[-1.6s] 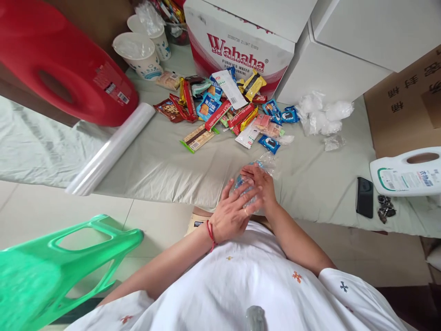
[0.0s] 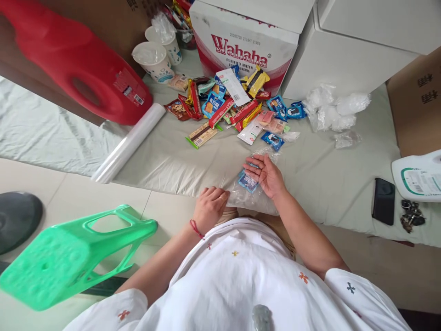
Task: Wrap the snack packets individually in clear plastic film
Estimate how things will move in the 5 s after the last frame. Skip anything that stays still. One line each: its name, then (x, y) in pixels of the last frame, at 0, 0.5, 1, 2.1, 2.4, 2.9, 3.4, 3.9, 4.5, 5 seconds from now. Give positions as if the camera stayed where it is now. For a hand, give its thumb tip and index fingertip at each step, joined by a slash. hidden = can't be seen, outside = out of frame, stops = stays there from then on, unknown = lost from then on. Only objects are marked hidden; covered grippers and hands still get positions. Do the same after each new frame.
light blue snack packet: (249, 178) (249, 179) (250, 178) (261, 167) (264, 166) (258, 168) (254, 169) (254, 171) (254, 169) (256, 165)
clear plastic film sheet: (249, 187) (252, 185) (249, 186) (265, 165) (266, 162) (263, 162) (248, 182) (248, 180) (251, 182) (254, 169)
left hand: (227, 197)/(232, 197) (258, 211)/(248, 196) (222, 214)/(216, 230) (258, 176)/(255, 168) (260, 173)/(264, 162) (257, 163)/(251, 159) (243, 165)/(240, 157) (235, 187)/(235, 193) (249, 182)/(241, 189) (251, 185)/(249, 174)
right hand: (265, 151)/(255, 157) (265, 151)/(256, 157) (265, 150)/(255, 155) (281, 140)/(281, 139) (270, 155)/(276, 155) (262, 150)/(265, 151) (251, 176)/(246, 163) (255, 179)/(245, 171) (261, 173)/(248, 170) (264, 168)/(250, 167)

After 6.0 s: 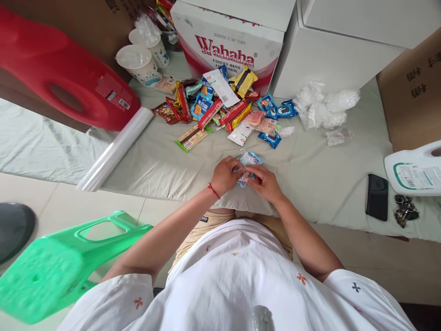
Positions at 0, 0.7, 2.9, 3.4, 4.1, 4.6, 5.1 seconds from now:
light blue snack packet: (249, 165) (254, 163) hidden (371, 115) stops
clear plastic film sheet: (249, 166) (254, 163) hidden (371, 114) stops
clear plastic film sheet: (286, 131) (286, 131) (286, 131) (286, 131) (255, 152) (246, 151) (247, 158)
left hand: (242, 171)/(242, 171) (249, 162)/(240, 166) (206, 168)/(207, 177) (204, 168)/(205, 172) (245, 150)/(241, 152) (241, 147)/(238, 148) (157, 78)/(147, 81)
right hand: (244, 179)/(242, 168) (253, 167)/(264, 153) unknown

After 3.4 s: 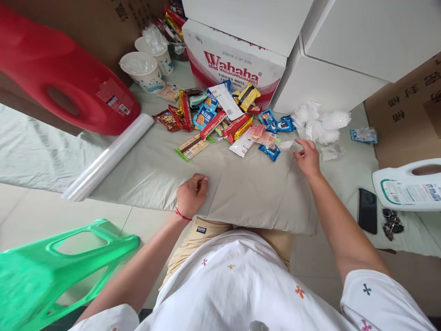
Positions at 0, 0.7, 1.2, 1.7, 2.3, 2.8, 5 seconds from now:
clear plastic film sheet: (286, 145) (256, 164) (248, 162) (248, 170) (247, 170) hidden (273, 161)
white paper cup: (143, 73) (143, 73) (143, 73) (143, 68) (184, 76) (245, 161) (349, 107)
crumpled plastic film wad: (138, 64) (138, 64) (138, 64) (138, 61) (178, 70) (244, 162) (281, 109)
left hand: (206, 178)/(206, 183) (249, 163)/(244, 164) (245, 160)/(241, 160) (165, 88)/(154, 90) (184, 102)/(182, 97) (230, 176)/(239, 177) (230, 154)/(229, 162)
right hand: (294, 150)/(293, 145) (265, 163)/(265, 162) (257, 166)/(256, 164) (253, 169)/(252, 170) (251, 171)/(251, 162) (245, 168)/(244, 156) (322, 167)/(321, 168)

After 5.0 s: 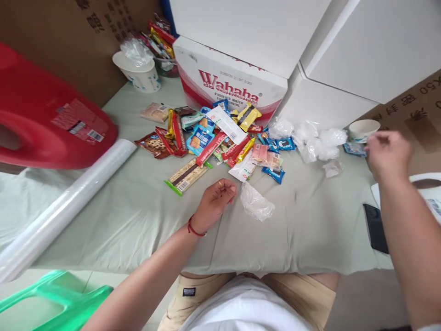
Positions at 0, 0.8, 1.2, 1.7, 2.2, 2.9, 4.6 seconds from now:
white paper cup: (139, 73) (139, 72) (151, 89) (257, 197) (253, 205) (260, 205) (375, 134)
crumpled plastic film wad: (136, 52) (138, 54) (145, 74) (246, 192) (250, 199) (299, 165) (299, 165)
left hand: (239, 188)/(235, 193) (156, 90)/(146, 75) (157, 110)/(155, 107) (246, 226)/(260, 222) (240, 228)/(255, 225) (242, 226)/(252, 224) (253, 219)/(256, 216)
right hand: (338, 192)/(334, 190) (304, 213)/(302, 209) (309, 210)/(305, 205) (250, 205)/(241, 186) (253, 207)/(250, 199) (257, 211)/(244, 208) (412, 132)/(396, 128)

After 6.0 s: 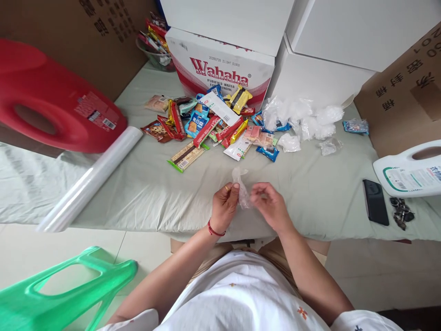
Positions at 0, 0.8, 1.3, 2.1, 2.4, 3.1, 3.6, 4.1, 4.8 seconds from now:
clear plastic film sheet: (240, 188) (246, 188) (252, 194) (248, 190) (230, 196) (257, 205) (237, 186) (236, 188) (244, 201)
left hand: (239, 183)/(235, 200) (224, 182)/(228, 190) (232, 188)/(241, 196) (207, 195)/(206, 195) (272, 192)/(267, 194) (216, 187)/(210, 193) (211, 166)/(207, 173) unknown
right hand: (252, 195)/(253, 191) (282, 191)/(283, 195) (249, 201)/(246, 203) (287, 184)/(290, 187) (271, 192)/(273, 195) (306, 173)/(306, 175) (263, 177)/(262, 179) (279, 195)/(281, 197) (282, 198)/(283, 200)

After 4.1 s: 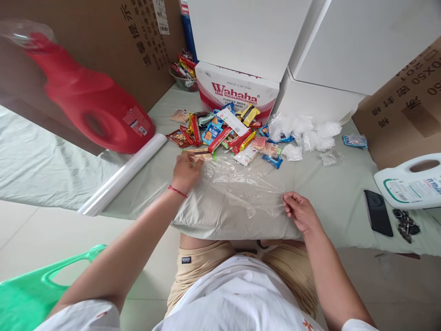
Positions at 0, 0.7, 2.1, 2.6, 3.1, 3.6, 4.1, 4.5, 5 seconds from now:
clear plastic film sheet: (245, 186) (252, 197) (238, 200) (238, 200) (238, 200) (238, 200) (238, 200) (238, 200) (249, 199)
white snack packet: (246, 155) (246, 155) (241, 158) (256, 142) (248, 195) (247, 197) (247, 197) hidden hidden
white snack packet: (232, 121) (232, 121) (232, 121) (232, 121) (232, 121) (232, 121) (237, 123) (240, 197) (250, 198)
right hand: (283, 195)/(284, 199) (285, 199)/(286, 202) (248, 155)/(236, 151) (257, 143)/(256, 143) (253, 200)/(257, 198) (249, 145)/(248, 144) (243, 138)/(242, 135) (249, 208)/(244, 192) (257, 171)/(254, 161)

